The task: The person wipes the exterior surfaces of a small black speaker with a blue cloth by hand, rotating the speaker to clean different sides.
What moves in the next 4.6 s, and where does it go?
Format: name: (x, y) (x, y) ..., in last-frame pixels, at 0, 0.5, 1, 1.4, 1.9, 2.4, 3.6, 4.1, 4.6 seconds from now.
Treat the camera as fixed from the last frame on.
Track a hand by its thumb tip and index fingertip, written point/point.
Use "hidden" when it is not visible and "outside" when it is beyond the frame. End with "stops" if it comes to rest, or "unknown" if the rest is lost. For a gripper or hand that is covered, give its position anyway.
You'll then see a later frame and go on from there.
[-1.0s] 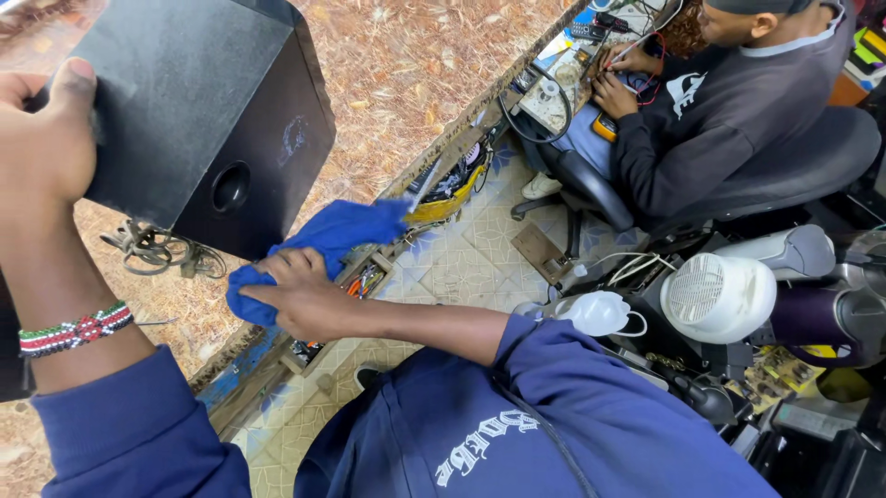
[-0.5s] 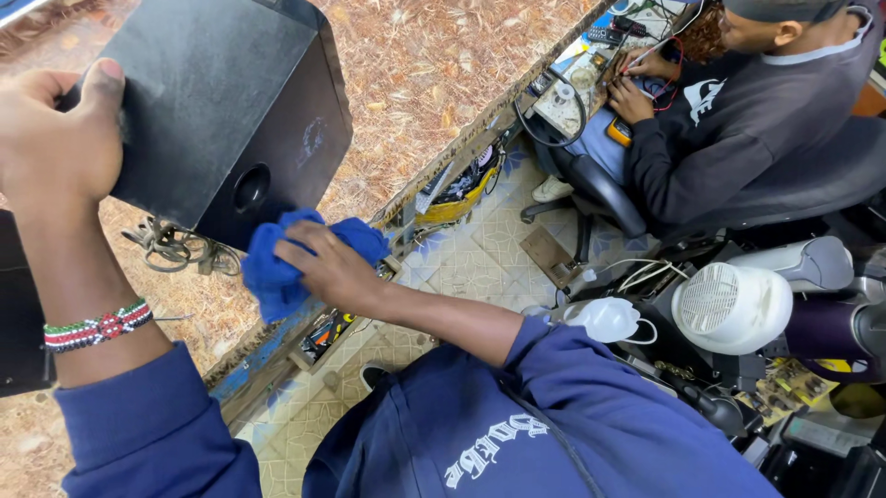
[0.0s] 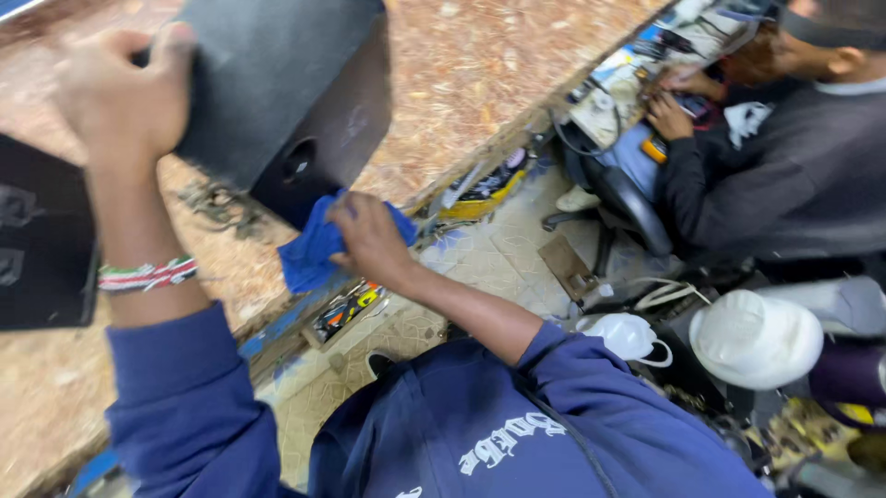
small black speaker: (284, 104) (292, 105) (285, 95) (284, 95) (278, 90) (275, 72) (279, 93) (276, 94) (274, 83)
blue cloth: (330, 242) (332, 207) (307, 230) (304, 233) (303, 252) (263, 163) (311, 220) (305, 227) (233, 202)
left hand: (178, 26)/(161, 60) (175, 33)/(158, 54) (170, 34)/(159, 54) (170, 32)/(163, 61) (166, 32)/(153, 51) (163, 31)/(154, 54) (157, 28)/(149, 48) stops
right hand: (333, 261)/(327, 216) (339, 201)/(357, 159) (291, 219)/(293, 163) (288, 217)/(287, 183) (316, 269)/(310, 235) (291, 194)/(257, 120) (315, 213)/(291, 171) (286, 205)/(275, 178) (246, 225)/(206, 147)

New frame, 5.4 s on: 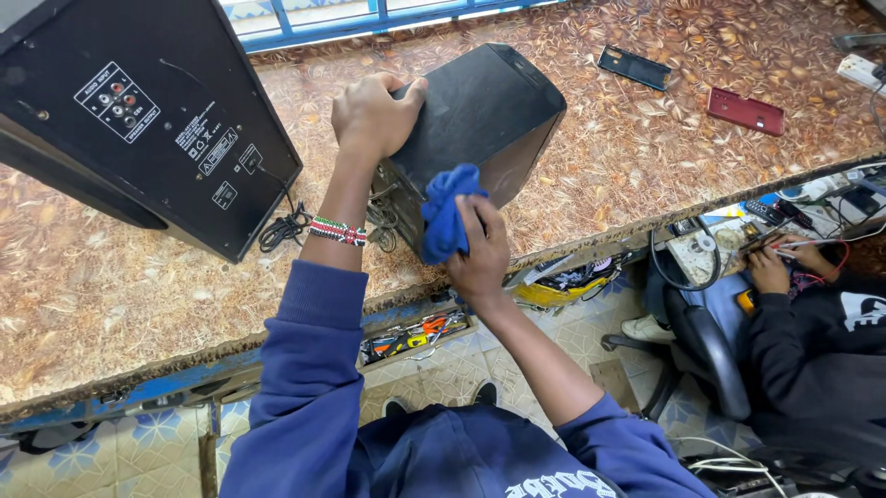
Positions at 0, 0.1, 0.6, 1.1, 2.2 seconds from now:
blue cloth: (447, 213) (446, 225) (471, 251) (471, 249) (438, 230)
right hand: (451, 227)/(462, 199) (449, 237)/(456, 213) (474, 244)/(472, 228) (480, 255)/(485, 220) (426, 242)/(470, 189)

